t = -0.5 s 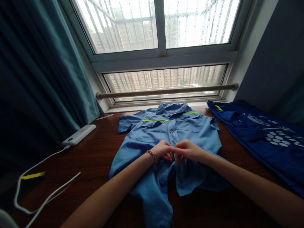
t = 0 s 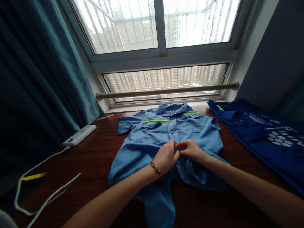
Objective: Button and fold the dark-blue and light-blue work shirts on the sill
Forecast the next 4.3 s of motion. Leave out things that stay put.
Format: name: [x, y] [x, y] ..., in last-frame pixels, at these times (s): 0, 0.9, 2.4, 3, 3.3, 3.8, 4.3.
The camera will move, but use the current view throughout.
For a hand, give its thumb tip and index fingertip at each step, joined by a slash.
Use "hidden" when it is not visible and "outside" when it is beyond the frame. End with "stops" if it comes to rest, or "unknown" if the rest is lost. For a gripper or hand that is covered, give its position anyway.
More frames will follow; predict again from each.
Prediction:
left hand: [177, 150]/[176, 151] [176, 149]/[174, 151] [182, 146]/[176, 147] [180, 152]/[176, 149] [183, 151]/[176, 149] [181, 148]/[175, 153] [178, 150]/[175, 152]
right hand: [178, 153]/[175, 150] [176, 147]/[176, 147] [178, 144]/[179, 144] [177, 146]/[180, 144] [179, 145]/[183, 142] [178, 143]/[182, 143] [177, 142]/[181, 143]

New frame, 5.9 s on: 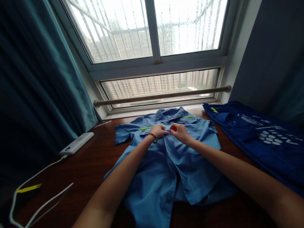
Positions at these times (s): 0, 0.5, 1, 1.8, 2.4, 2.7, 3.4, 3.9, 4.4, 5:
left hand: [170, 134]/[164, 135] [170, 135]/[165, 135] [171, 135]/[168, 137] [170, 135]/[171, 132] [170, 136]/[172, 135] [170, 137]/[172, 136] [174, 136]/[172, 133] [169, 135]/[171, 135] [171, 136]/[170, 137] [172, 135]/[170, 134]
right hand: [171, 131]/[171, 132] [170, 137]/[168, 136] [173, 137]/[172, 136] [174, 134]/[170, 133] [173, 136]/[168, 135] [173, 136]/[173, 138] [176, 133]/[176, 137] [172, 135]/[170, 132] stops

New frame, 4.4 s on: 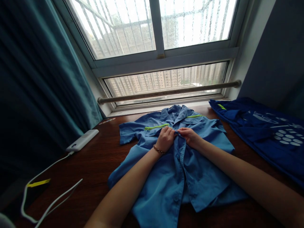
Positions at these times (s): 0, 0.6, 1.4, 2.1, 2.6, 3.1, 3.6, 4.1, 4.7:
left hand: [177, 134]/[175, 135] [178, 133]/[176, 132] [176, 134]/[175, 134] [178, 131]/[174, 135] [176, 128]/[174, 134] [170, 137]/[168, 139] [176, 134]/[173, 135] stops
right hand: [178, 132]/[179, 132] [177, 131]/[177, 130] [178, 133]/[179, 132] [178, 133]/[178, 131] [179, 130]/[179, 129] [180, 146]/[178, 144] [172, 141]/[172, 146] [176, 136]/[172, 135] [177, 134]/[177, 137]

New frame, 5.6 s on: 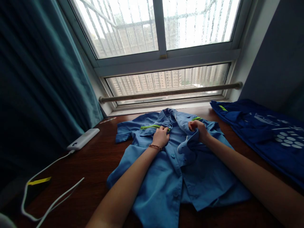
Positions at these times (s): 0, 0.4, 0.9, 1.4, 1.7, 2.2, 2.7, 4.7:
light-blue work shirt: [175, 156] [174, 156] [174, 156] [175, 156] [174, 156] [175, 156] [181, 160] [179, 163]
left hand: [169, 134]/[169, 129] [173, 134]/[173, 132] [172, 137]/[171, 135] [172, 136]/[172, 136] [174, 131]/[173, 128] [171, 131]/[171, 129] [171, 118]/[167, 118] [186, 146]/[186, 135]
right hand: [190, 122]/[192, 130] [181, 135]/[182, 135] [185, 125]/[183, 124] [185, 130]/[184, 128] [179, 148]/[178, 150] [178, 155]/[178, 153] [200, 178]/[213, 182] [175, 130]/[176, 127]

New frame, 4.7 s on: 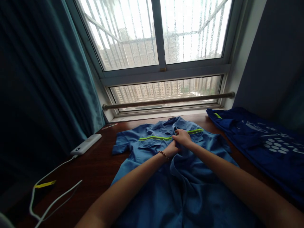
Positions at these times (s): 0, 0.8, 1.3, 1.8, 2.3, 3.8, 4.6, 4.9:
left hand: [183, 151]/[183, 140] [173, 138]/[170, 137] [173, 136]/[170, 135] [172, 135]/[169, 135] [172, 136]/[170, 135] [169, 134]/[167, 133] [171, 138]/[169, 133] [171, 138]/[169, 133]
right hand: [173, 136]/[174, 133] [172, 135]/[176, 135] [173, 134]/[172, 134] [173, 134]/[171, 134] [173, 134]/[171, 134] [170, 139]/[173, 137] [170, 136]/[172, 137] [169, 146]/[170, 140]

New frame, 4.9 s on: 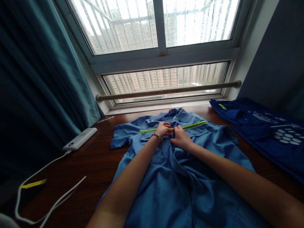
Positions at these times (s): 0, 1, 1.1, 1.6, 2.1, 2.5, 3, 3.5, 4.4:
left hand: [174, 131]/[171, 125] [172, 134]/[173, 125] [172, 134]/[174, 126] [176, 143]/[173, 142] [178, 140]/[173, 137] [176, 136]/[172, 135] [176, 140]/[172, 137] [176, 136]/[171, 137] [174, 139]/[168, 135]
right hand: [172, 139]/[173, 133] [190, 140]/[185, 134] [190, 140]/[184, 134] [184, 137]/[181, 138] [179, 132]/[175, 138] [176, 133]/[173, 134] [175, 137]/[175, 138] [175, 140]/[176, 139] [174, 136]/[177, 140]

